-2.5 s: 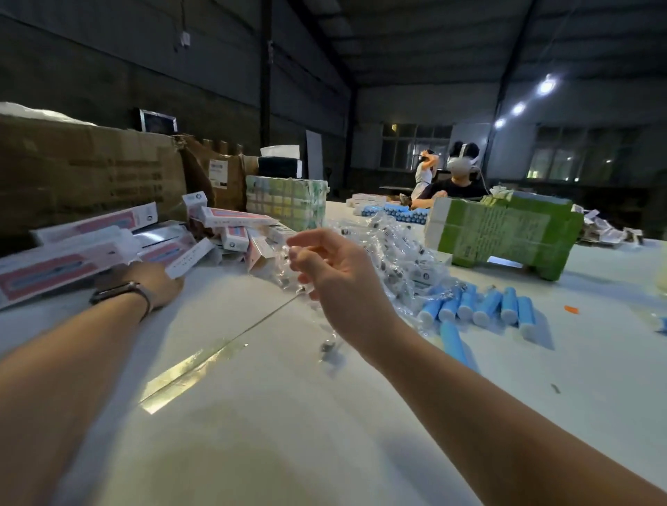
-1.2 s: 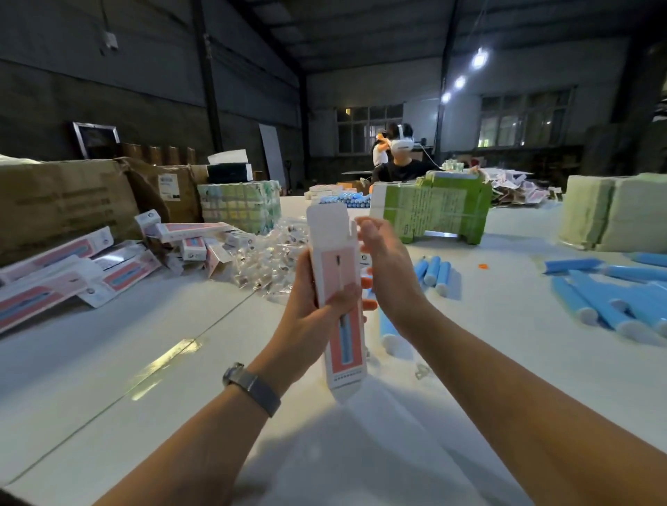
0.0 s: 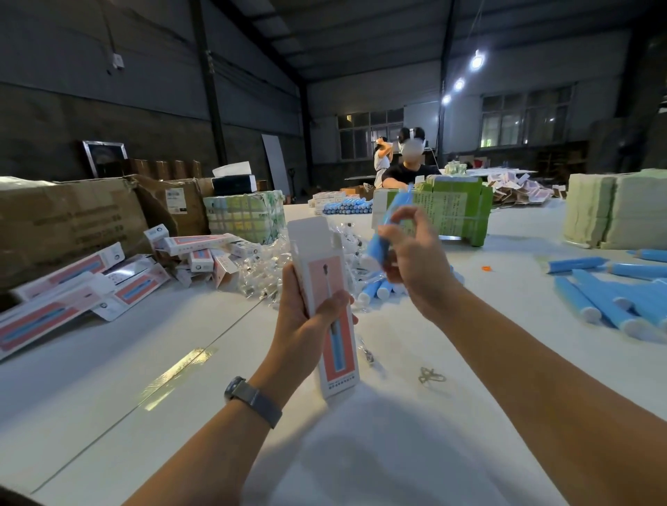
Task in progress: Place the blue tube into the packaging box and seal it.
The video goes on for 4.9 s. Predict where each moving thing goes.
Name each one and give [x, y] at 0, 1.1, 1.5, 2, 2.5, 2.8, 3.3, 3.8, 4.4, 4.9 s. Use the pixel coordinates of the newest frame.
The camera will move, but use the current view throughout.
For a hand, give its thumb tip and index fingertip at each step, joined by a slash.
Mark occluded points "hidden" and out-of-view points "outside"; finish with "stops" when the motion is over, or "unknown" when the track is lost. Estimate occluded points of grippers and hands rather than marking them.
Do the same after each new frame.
pink and white toothbrush box: [328, 311] [330, 310] [325, 310] [293, 290] [317, 307] [321, 307] [323, 308] [329, 311] stops
blue tube toothbrush handle: [388, 227] [339, 227] hidden hidden hidden hidden hidden hidden hidden hidden
brush head in clear wrapper: [365, 352] [365, 352] [365, 352] [365, 352] [383, 220] [359, 203] hidden hidden hidden hidden
left hand: [340, 288]/[321, 264] [349, 284]/[326, 266] [340, 282]/[318, 264] [306, 267]/[274, 252] [335, 287]/[309, 270] [340, 289]/[315, 269] [345, 292]/[323, 265] [325, 276]/[322, 258] [317, 270]/[306, 238] [315, 275]/[315, 253]
right hand: [380, 228]/[386, 222] [325, 246]/[333, 178] [331, 245]/[326, 246] [342, 323]/[344, 300] [377, 230]/[392, 177] [348, 215]/[366, 169] [334, 243]/[332, 234] [336, 248]/[330, 229] [330, 266]/[339, 235] [329, 267]/[329, 253]

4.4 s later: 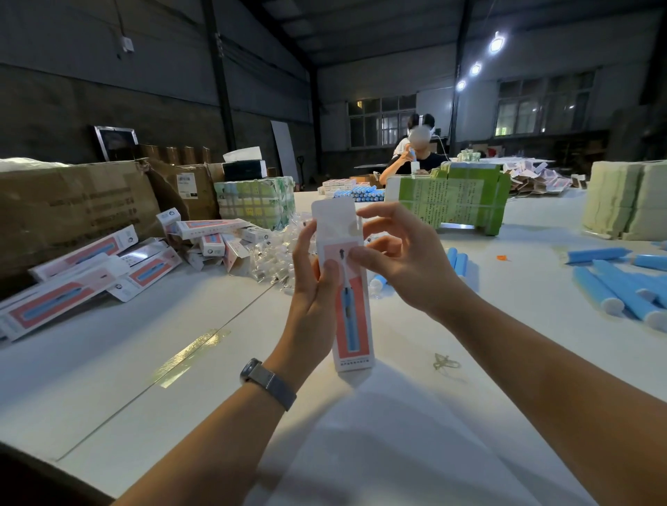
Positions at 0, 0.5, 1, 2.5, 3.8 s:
left hand: [333, 253]/[321, 220] [330, 257]/[331, 236] [330, 256]/[321, 234] [335, 250]/[336, 243] [329, 251]/[335, 237]
right hand: [346, 248]/[356, 216] [344, 250]/[346, 236] [346, 249]/[347, 220] [342, 242]/[349, 242] [340, 238]/[339, 235]

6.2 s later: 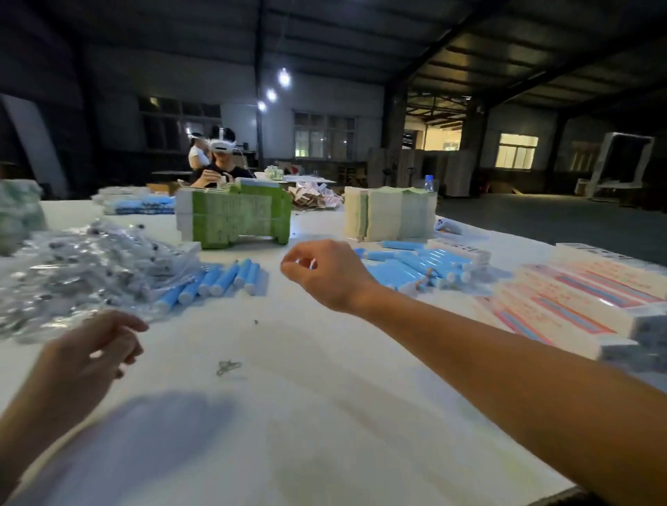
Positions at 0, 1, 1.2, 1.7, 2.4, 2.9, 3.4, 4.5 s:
pink and white toothbrush box: hidden hidden hidden outside [85, 305] [106, 320] [107, 321] [108, 315]

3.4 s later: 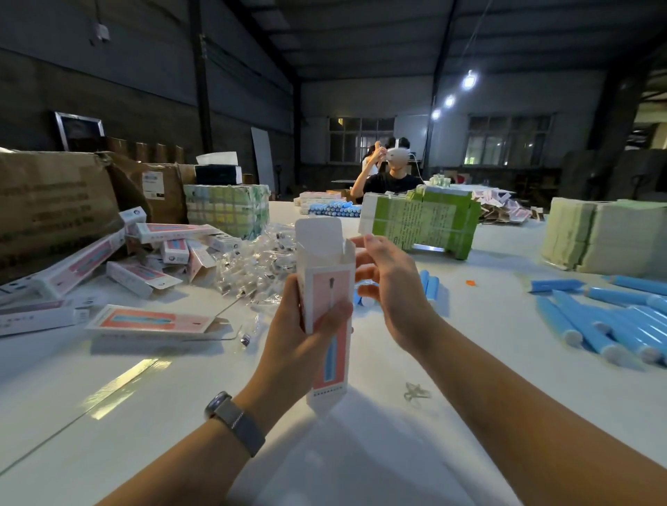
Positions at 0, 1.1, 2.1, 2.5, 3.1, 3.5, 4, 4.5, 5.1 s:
pink and white toothbrush box: [326, 316] [329, 311] [335, 321] [344, 322] [324, 317] [263, 285] [276, 284] [330, 320] [353, 330]
blue tube toothbrush handle: [431, 289] [443, 294] [412, 179] [383, 191] hidden hidden hidden hidden hidden
brush head in clear wrapper: hidden hidden hidden hidden hidden hidden [324, 299] [395, 210] [364, 222]
left hand: [348, 297]/[330, 278] [353, 298]/[332, 286] [352, 304]/[343, 288] [362, 314]/[348, 299] [342, 295]/[333, 283] [281, 271]/[252, 269] [299, 277]/[269, 263] [346, 303]/[335, 275] [372, 316]/[360, 291]
right hand: [366, 236]/[342, 247] [449, 308]/[456, 302] [387, 186]/[421, 143] [354, 217]/[405, 115] [336, 248]/[339, 250] [335, 284]/[329, 275] [334, 310]/[327, 290] [384, 212]/[411, 172] [349, 239]/[361, 205]

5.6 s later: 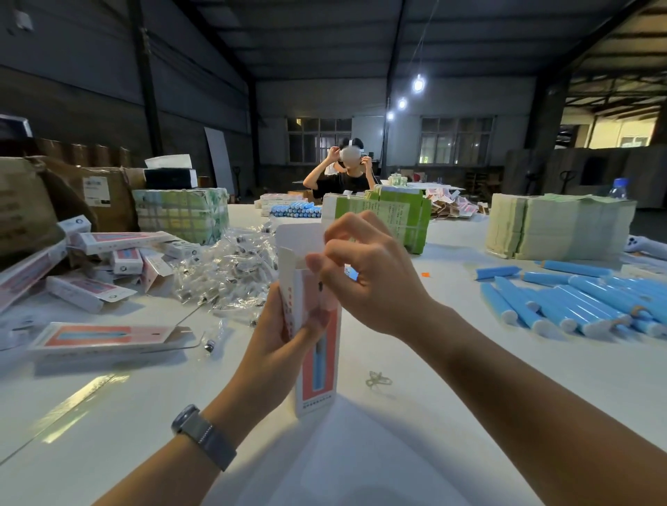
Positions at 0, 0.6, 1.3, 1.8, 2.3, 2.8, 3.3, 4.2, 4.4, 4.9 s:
pink and white toothbrush box: [312, 321] [311, 323] [308, 326] [299, 325] [298, 326] [299, 331] [297, 334] [298, 338] stops
left hand: [320, 313]/[314, 284] [320, 313]/[316, 287] [320, 313]/[286, 256] [302, 298]/[281, 256] [288, 290]/[281, 262] [290, 292]/[279, 263] [278, 285]/[281, 266] [269, 280]/[284, 266] stops
right hand: [309, 251]/[323, 269] [290, 266]/[306, 284] [292, 275]/[307, 282] [307, 275]/[314, 241] [303, 277]/[305, 264] [300, 278]/[313, 227] [303, 286]/[305, 225] [303, 280]/[303, 268] [300, 275]/[297, 269] [292, 269]/[299, 274]

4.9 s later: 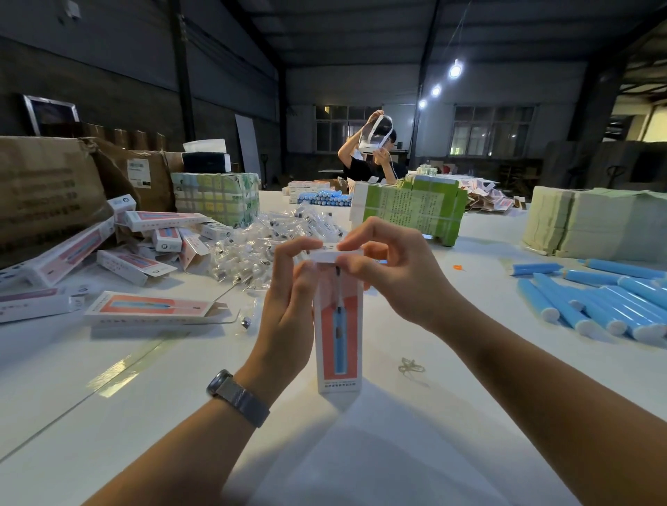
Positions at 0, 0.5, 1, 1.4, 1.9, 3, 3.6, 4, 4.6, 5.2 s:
pink and white toothbrush box: [339, 319] [339, 320] [340, 319] [341, 319] [341, 320] [341, 318] hidden hidden outside hidden
right hand: [337, 249]/[342, 255] [329, 255]/[339, 254] [333, 245]/[326, 246] [331, 243]/[331, 244] [333, 236]/[340, 248] [337, 243]/[343, 250] unknown

